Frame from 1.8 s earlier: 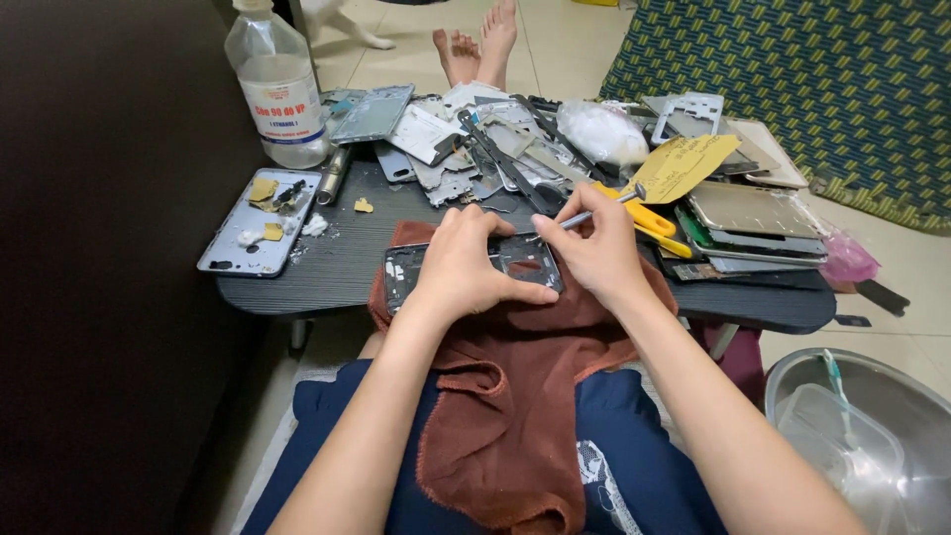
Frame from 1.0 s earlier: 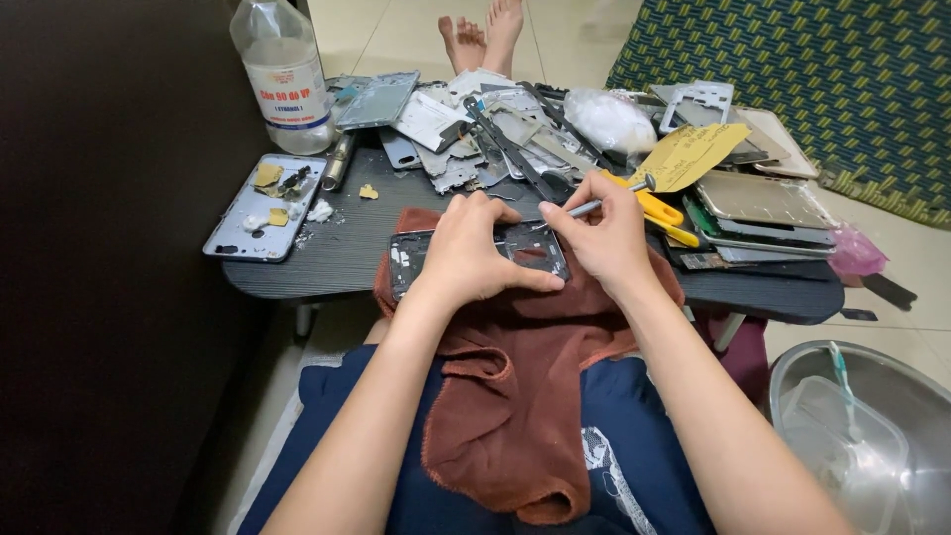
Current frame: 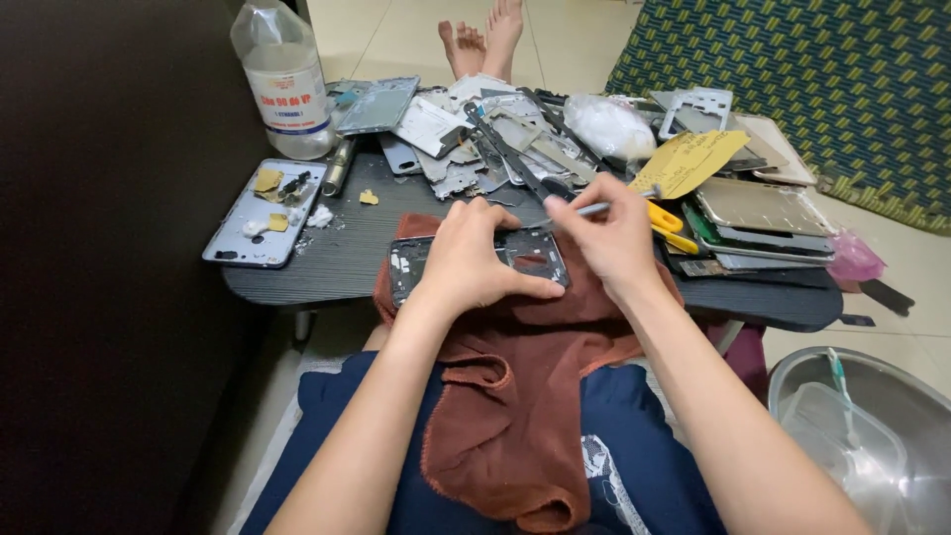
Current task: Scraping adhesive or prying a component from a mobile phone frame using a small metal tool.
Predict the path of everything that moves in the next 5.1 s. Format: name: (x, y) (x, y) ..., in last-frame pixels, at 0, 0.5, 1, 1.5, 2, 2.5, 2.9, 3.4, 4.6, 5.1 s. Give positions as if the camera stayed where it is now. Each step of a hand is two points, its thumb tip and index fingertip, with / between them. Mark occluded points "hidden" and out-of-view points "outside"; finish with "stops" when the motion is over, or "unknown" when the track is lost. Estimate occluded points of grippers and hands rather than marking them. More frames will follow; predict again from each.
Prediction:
small grey metal screwdriver: (591, 210) (502, 244) (523, 222) (581, 202) (567, 195) (566, 194) (563, 199) (565, 199) (556, 205) (555, 205)
right hand: (543, 203)/(566, 206) (446, 255)/(472, 215) (470, 229)/(482, 222) (537, 204)/(561, 207) (543, 201)/(550, 200) (536, 203)/(547, 204) (534, 207)/(544, 208) (537, 209)/(545, 210) (525, 214)/(535, 217) (525, 211)/(532, 214)

